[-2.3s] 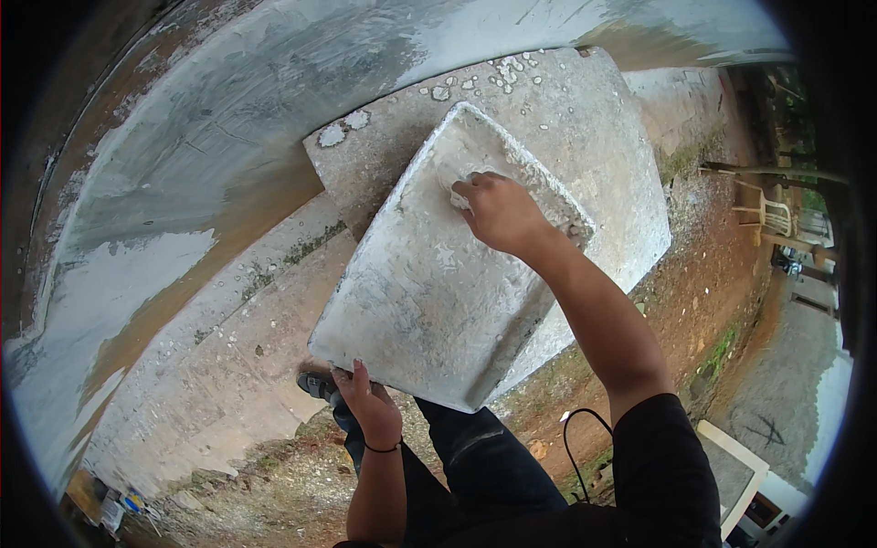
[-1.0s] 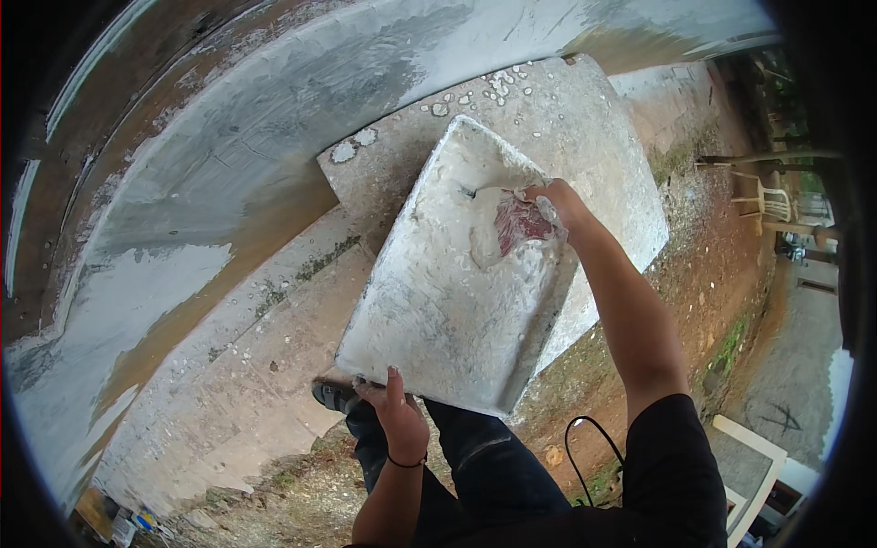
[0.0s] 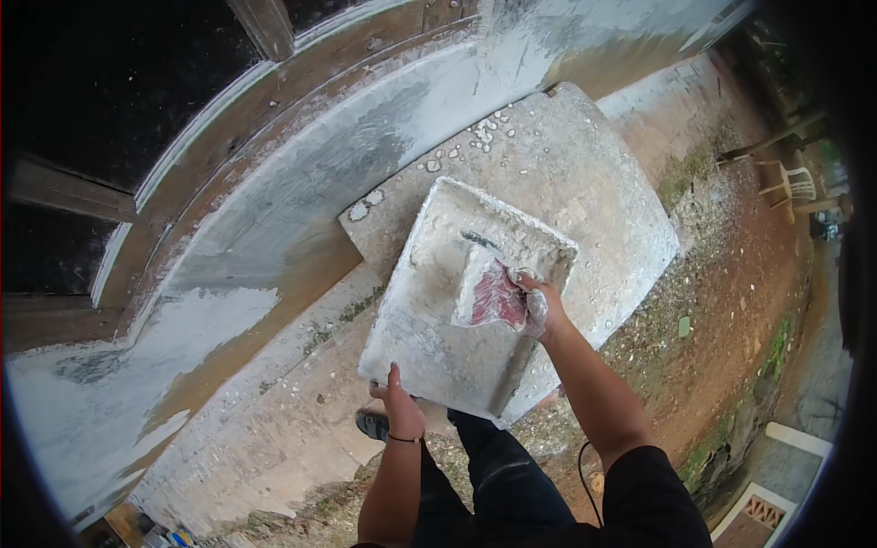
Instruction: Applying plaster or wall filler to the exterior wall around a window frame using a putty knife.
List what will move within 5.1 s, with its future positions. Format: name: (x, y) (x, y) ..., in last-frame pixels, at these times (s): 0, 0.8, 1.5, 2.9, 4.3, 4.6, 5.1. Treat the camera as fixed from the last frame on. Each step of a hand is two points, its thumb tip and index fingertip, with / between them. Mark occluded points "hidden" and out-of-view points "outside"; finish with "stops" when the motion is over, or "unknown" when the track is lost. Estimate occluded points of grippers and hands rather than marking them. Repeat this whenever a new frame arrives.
red plaster-covered putty knife: (492, 293) (535, 368) outside (398, 528) (315, 473) (257, 459) (195, 481)
left hand: (394, 367)/(381, 374) (550, 485)/(550, 462) outside outside outside (215, 519)/(227, 511) (183, 464)/(189, 469)
right hand: (519, 273)/(508, 273) (601, 357)/(576, 345) (697, 512)/(672, 480) outside (388, 494)/(329, 501) (311, 492)/(277, 485) (223, 515)/(201, 500)

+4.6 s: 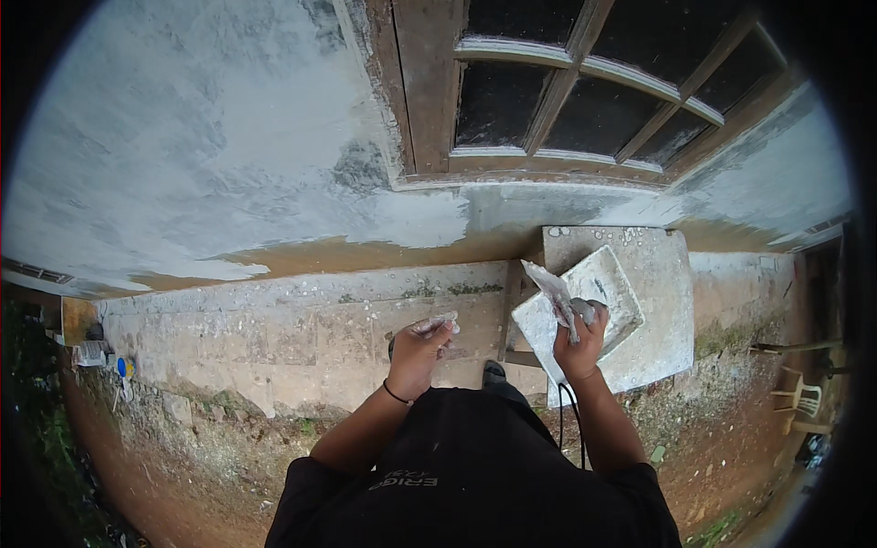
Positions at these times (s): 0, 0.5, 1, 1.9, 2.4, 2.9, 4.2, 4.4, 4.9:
red plaster-covered putty knife: (554, 293) (504, 285) (505, 254) (484, 217) stops
left hand: (450, 324)/(452, 326) (384, 286)/(379, 293) (365, 279)/(366, 280) (406, 302)/(405, 302) (402, 313)/(401, 313) stops
right hand: (565, 321)/(563, 306) (515, 310)/(514, 294) (521, 265)/(524, 259) (496, 224)/(497, 215) (488, 220)/(493, 213) (491, 229)/(495, 223) stops

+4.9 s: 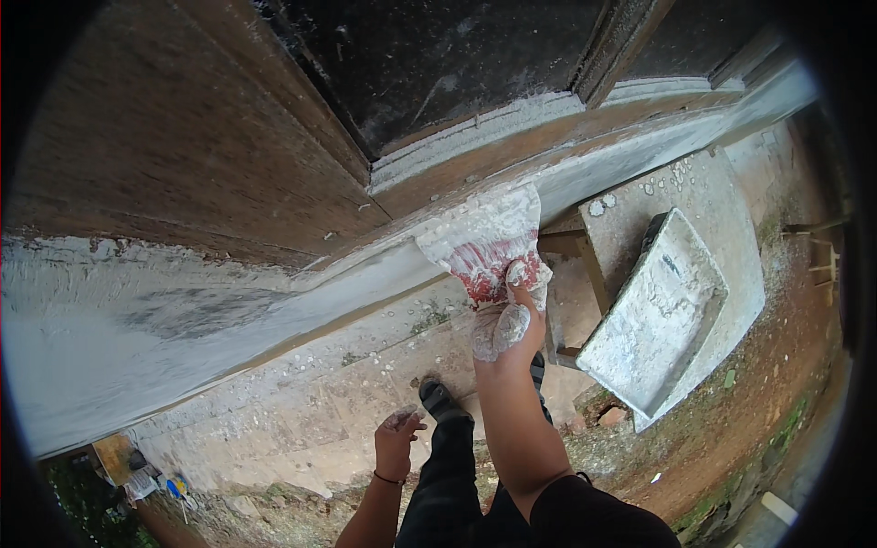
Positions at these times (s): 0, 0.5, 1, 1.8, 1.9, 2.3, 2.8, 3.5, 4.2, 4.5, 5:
red plaster-covered putty knife: (485, 252) (487, 256) (491, 256) (510, 245) (516, 248) (525, 241) (507, 255) (437, 306) (524, 240) (574, 223) (557, 232)
left hand: (415, 417)/(414, 411) (417, 416)/(415, 410) (421, 416)/(420, 412) (421, 418)/(419, 412) (421, 419)/(419, 413) (422, 415)/(420, 408) (425, 413)/(423, 406) (416, 414)/(415, 410) (454, 403)/(452, 398) (466, 396)/(464, 390) (449, 408)/(448, 402)
right hand: (516, 275)/(515, 260) (516, 281)/(517, 264) (520, 282)/(520, 268) (537, 266)/(537, 250) (543, 272)/(542, 252) (549, 264)/(552, 244) (536, 279)/(534, 258) (459, 326)/(464, 311) (541, 266)/(548, 249) (592, 250)/(597, 239) (561, 269)/(570, 254)

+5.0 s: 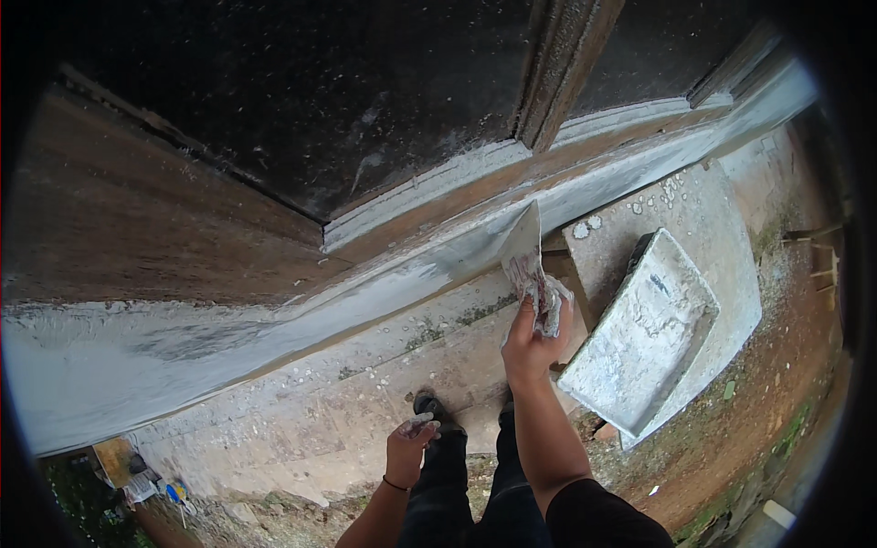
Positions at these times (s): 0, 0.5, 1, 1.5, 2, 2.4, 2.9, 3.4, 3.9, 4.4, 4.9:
red plaster-covered putty knife: (528, 262) (405, 314) (347, 361) (504, 256) (518, 253) (513, 257) (521, 263) (517, 253) (520, 247) (483, 300) (492, 267)
left hand: (431, 425)/(431, 419) (379, 446)/(379, 438) (372, 448)/(372, 440) (411, 379)/(410, 369) (439, 300)/(428, 285) (427, 320)/(417, 306) (435, 332)/(425, 326) (435, 337)/(426, 328) (443, 342)/(436, 334) (417, 366)/(411, 360) (419, 370)/(413, 364)
right hand: (532, 298)/(541, 283) (401, 350)/(406, 340) (361, 390)/(363, 376) (536, 275)/(539, 254) (538, 260)/(538, 243) (541, 278)/(544, 263) (546, 276)/(549, 261) (548, 274)/(552, 258) (550, 267)/(553, 254) (502, 320)/(502, 305) (514, 283)/(517, 267)

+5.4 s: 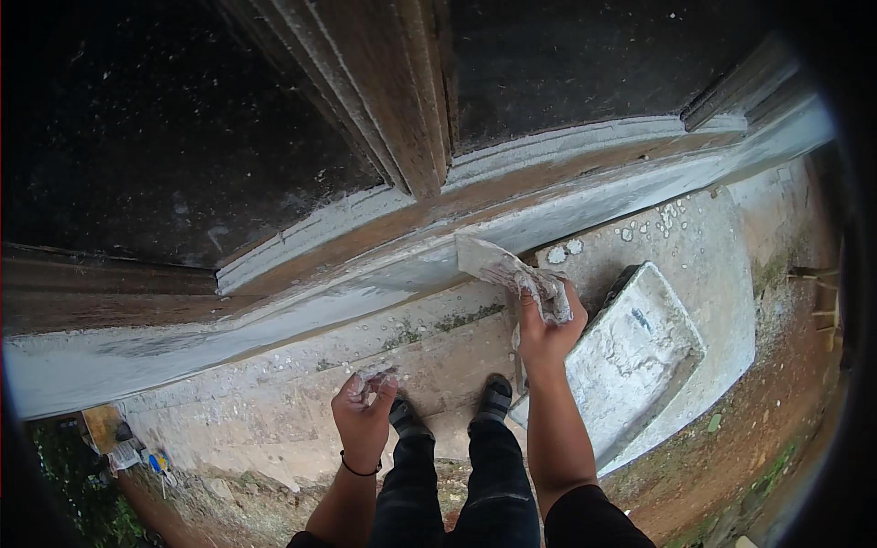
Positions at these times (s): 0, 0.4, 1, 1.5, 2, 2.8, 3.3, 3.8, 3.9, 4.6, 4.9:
red plaster-covered putty knife: (503, 269) (537, 271) (431, 300) (412, 318) (441, 288) (421, 305) (402, 315) (459, 320) (500, 313) (430, 302) (379, 324)
left hand: (390, 380)/(386, 372) (401, 385)/(395, 378) (336, 416)/(333, 406) (334, 415)/(331, 404) (364, 409)/(360, 400) (362, 414)/(358, 403) (353, 417)/(348, 407) (354, 416)/(351, 404) (355, 416)/(352, 405) (315, 423)/(314, 413) (307, 428)/(306, 418)
right hand: (528, 289)/(533, 278) (563, 301)/(569, 291) (420, 335)/(428, 326) (428, 362)/(436, 349) (465, 290)/(467, 265) (447, 314)/(449, 296) (427, 322)/(433, 303) (489, 339)/(502, 326) (523, 345)/(537, 335) (425, 336)/(429, 326) (380, 357)/(383, 349)

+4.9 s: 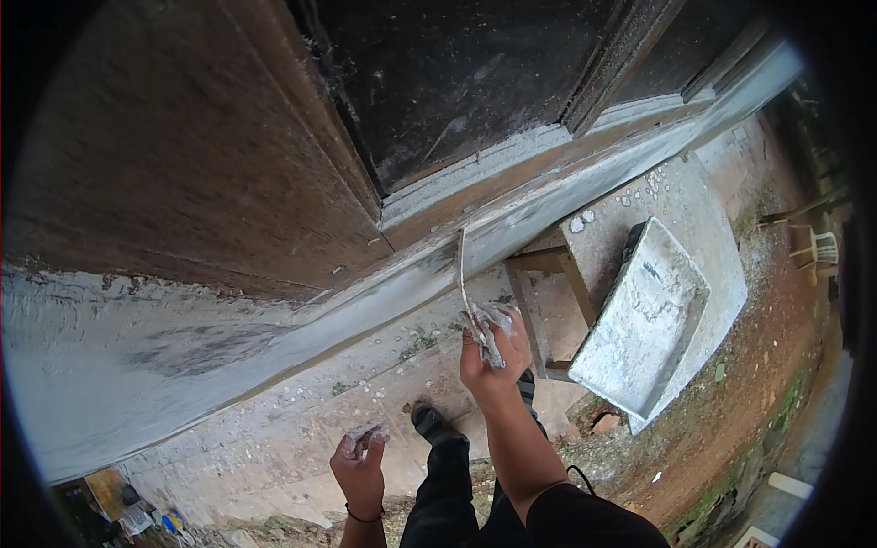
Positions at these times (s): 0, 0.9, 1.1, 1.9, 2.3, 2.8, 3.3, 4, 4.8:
red plaster-covered putty knife: (467, 292) (564, 227) (572, 225) (482, 304) (669, 340) (650, 320) (637, 303) (634, 324) (561, 346)
left hand: (378, 437)/(373, 428) (474, 406)/(463, 396) (490, 401)/(484, 392) (413, 434)/(406, 425) (555, 371)/(548, 359) (615, 319)/(606, 312) (605, 318)/(594, 312) (636, 344)/(625, 349) (548, 363)/(544, 363)
right hand: (471, 326)/(478, 314) (584, 241)/(589, 233) (593, 251)/(597, 243) (502, 334)/(506, 324) (692, 346)/(689, 339) (668, 314)/(665, 324) (654, 295)/(646, 296) (656, 325)/(649, 316) (593, 382)/(603, 354)

